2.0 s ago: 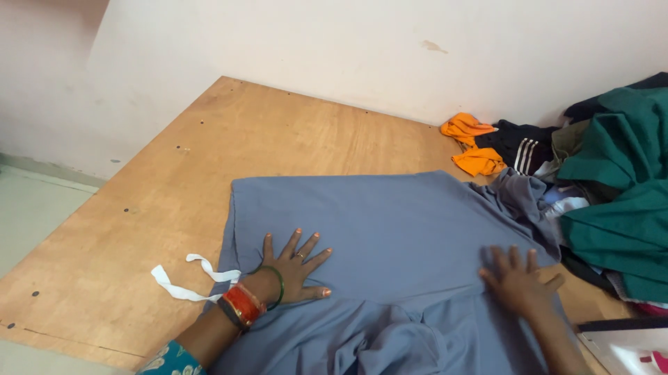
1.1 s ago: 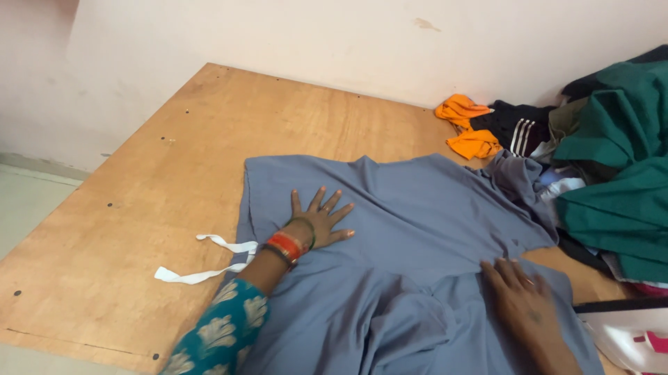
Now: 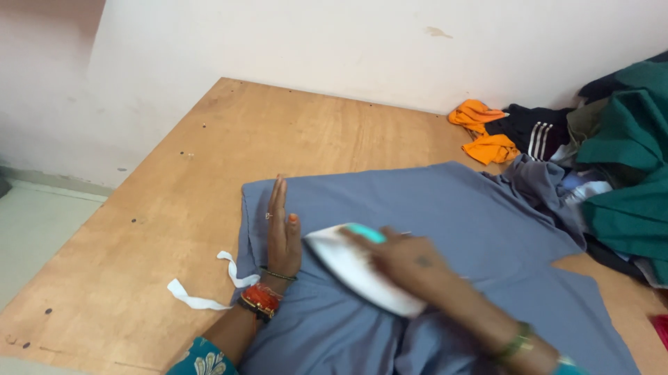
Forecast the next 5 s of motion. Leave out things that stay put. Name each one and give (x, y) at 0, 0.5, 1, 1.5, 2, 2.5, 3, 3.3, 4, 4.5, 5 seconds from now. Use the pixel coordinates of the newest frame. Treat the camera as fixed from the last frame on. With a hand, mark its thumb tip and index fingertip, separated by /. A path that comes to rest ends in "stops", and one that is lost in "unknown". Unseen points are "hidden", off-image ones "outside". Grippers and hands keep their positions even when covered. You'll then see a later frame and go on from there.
blue-grey drawstring trousers: (407, 266) (407, 266) (407, 266) (359, 270) (336, 270) (333, 265) (333, 273) (335, 276) (326, 273) (322, 263) (325, 267)
white and teal clothes iron: (365, 269) (346, 222) (446, 229) (453, 264) (389, 238) (391, 239) (434, 239) (442, 252) (422, 220) (433, 210) (445, 255)
left hand: (294, 213)/(281, 179) (303, 212)/(283, 194) (318, 238)/(306, 212) (251, 235)/(251, 214) (350, 261)/(335, 225) (345, 260)/(336, 229) (351, 271)/(342, 237) (344, 262)/(343, 252) (375, 270)/(363, 222) (373, 266)/(363, 229) (357, 246)/(352, 238)
right hand: (377, 262)/(346, 229) (335, 198)/(319, 171) (443, 208)/(432, 180) (452, 244)/(430, 207) (386, 216)/(371, 187) (392, 223)/(379, 194) (435, 221)/(421, 190) (438, 230)/(421, 196) (417, 196)/(407, 169) (435, 193)/(426, 166) (441, 236)/(431, 205)

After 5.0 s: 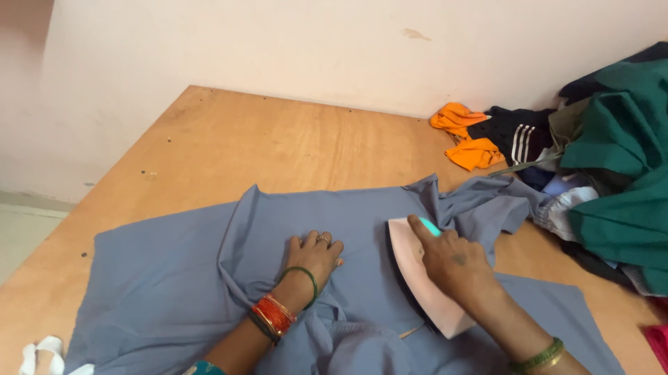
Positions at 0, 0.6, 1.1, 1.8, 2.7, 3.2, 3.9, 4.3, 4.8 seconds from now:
blue-grey drawstring trousers: (308, 283) (308, 292) (305, 291) (314, 288) (329, 295) (348, 224) (289, 305) (297, 307) (294, 302)
white and teal clothes iron: (433, 273) (420, 248) outside outside outside stops
left hand: (341, 259)/(336, 250) (311, 258)/(308, 246) (378, 324)/(372, 295) (361, 266)/(372, 258) outside (260, 119)/(260, 131) (348, 291)/(337, 282) (318, 311)/(331, 289) (296, 226)/(294, 202)
right hand: (428, 245)/(416, 212) (417, 222)/(422, 194) outside outside outside outside (444, 348)/(465, 292) (598, 287)/(599, 271) (551, 234)/(559, 216)

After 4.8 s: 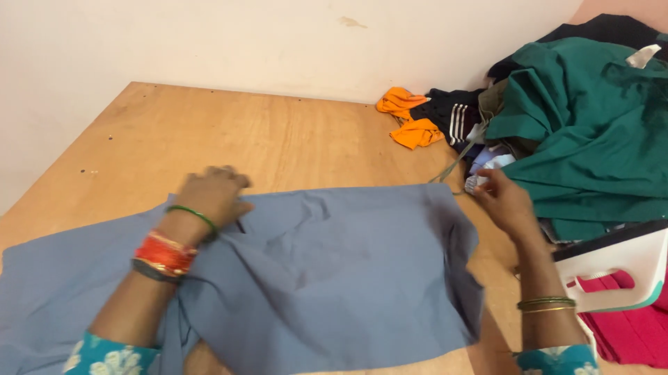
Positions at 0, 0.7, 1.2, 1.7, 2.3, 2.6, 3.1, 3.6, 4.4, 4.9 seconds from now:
blue-grey drawstring trousers: (256, 281) (261, 277) (264, 270) (260, 262) (247, 265) (249, 266) (247, 260) (241, 261) (265, 266) (272, 264)
left hand: (249, 209)/(245, 186) (311, 255)/(311, 236) (306, 206)/(300, 201) (286, 209)/(276, 204) (332, 180)/(339, 178) (329, 174)/(336, 157) (334, 180)/(335, 128) (349, 207)/(349, 191) (324, 210)/(312, 206) (350, 209)/(346, 201)
right hand: (475, 191)/(480, 175) (447, 219)/(441, 213) (440, 179)/(438, 174) (431, 173)/(433, 172) (350, 187)/(348, 184) (389, 229)/(380, 223) (399, 186)/(401, 181) (396, 200)/(400, 186) (530, 167)/(527, 154) (512, 145)/(520, 127)

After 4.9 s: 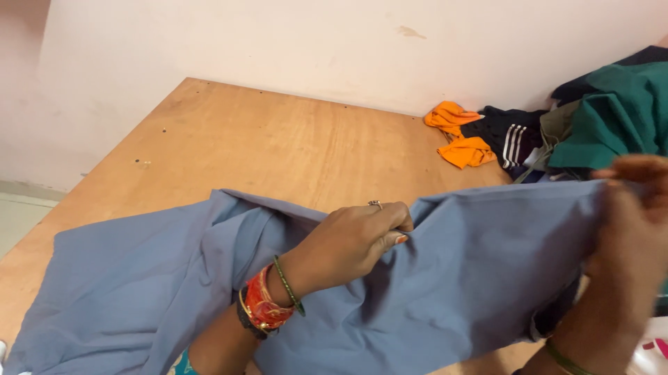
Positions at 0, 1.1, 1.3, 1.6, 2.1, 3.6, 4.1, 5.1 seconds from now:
blue-grey drawstring trousers: (313, 286) (319, 292) (324, 290) (326, 284) (322, 291) (414, 290) (448, 276) (480, 250)
left hand: (402, 237)/(399, 227) (358, 266)/(358, 239) (340, 238)/(354, 225) (333, 240)/(330, 230) (324, 240)/(322, 231) (373, 229)/(377, 227) (438, 356)/(423, 332) (330, 224)/(336, 225)
right hand: (601, 184)/(614, 163) (598, 251)/(590, 247) (606, 238)/(598, 242) (601, 212)/(595, 223) (596, 211)/(595, 211) (563, 201)/(573, 191) (545, 200)/(556, 184) (646, 252)/(646, 249)

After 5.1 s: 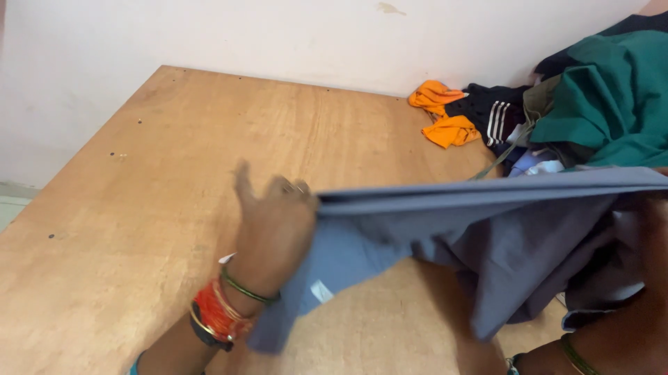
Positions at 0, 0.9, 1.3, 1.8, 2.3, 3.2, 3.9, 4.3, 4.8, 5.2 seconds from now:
blue-grey drawstring trousers: (459, 229) (378, 157) (447, 180) (450, 187) (445, 195) (421, 215) (396, 221) stops
left hand: (305, 209)/(311, 209) (159, 105)/(160, 95) (325, 304)/(334, 292) (331, 278)/(325, 249) (313, 295)/(322, 286) (264, 251)/(247, 214) (312, 345)/(309, 332) (349, 307)/(352, 258) stops
right hand: (619, 223)/(619, 219) (569, 124)/(580, 129) (546, 202)/(550, 187) (351, 282)/(349, 254) (404, 270)/(395, 261) (404, 292)/(384, 245) (416, 275)/(413, 270) (367, 287)/(363, 246) (354, 209)/(359, 179) (373, 189)/(379, 167)

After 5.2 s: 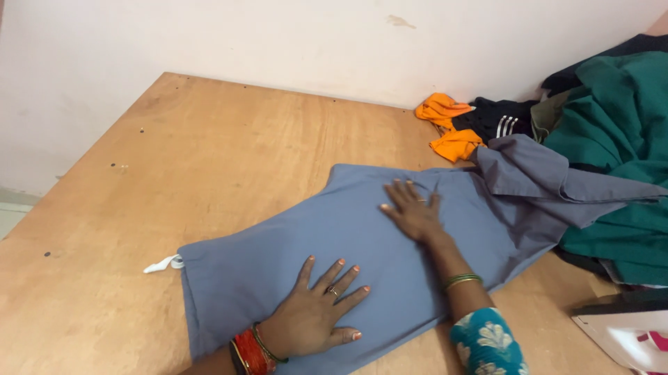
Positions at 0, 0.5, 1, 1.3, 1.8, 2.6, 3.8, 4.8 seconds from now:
blue-grey drawstring trousers: (407, 240) (418, 250) (443, 267) (444, 270) (444, 270) (444, 270) (450, 254) (406, 263)
white and teal clothes iron: (628, 328) (628, 328) (628, 328) (628, 328) (628, 328) (519, 291) (387, 275) (375, 306)
left hand: (358, 339)/(365, 290) outside/(395, 335) (346, 323)/(346, 275) (345, 323)/(349, 278) (346, 322)/(349, 277) (344, 287)/(346, 241) (316, 264)/(316, 242) (333, 269)/(327, 227)
right hand: (382, 209)/(388, 185) (470, 238)/(493, 224) (526, 249)/(535, 244) (397, 256)/(404, 230) (463, 325)/(472, 283) (484, 341)/(467, 287) (379, 246)/(371, 212) (364, 269)/(348, 235)

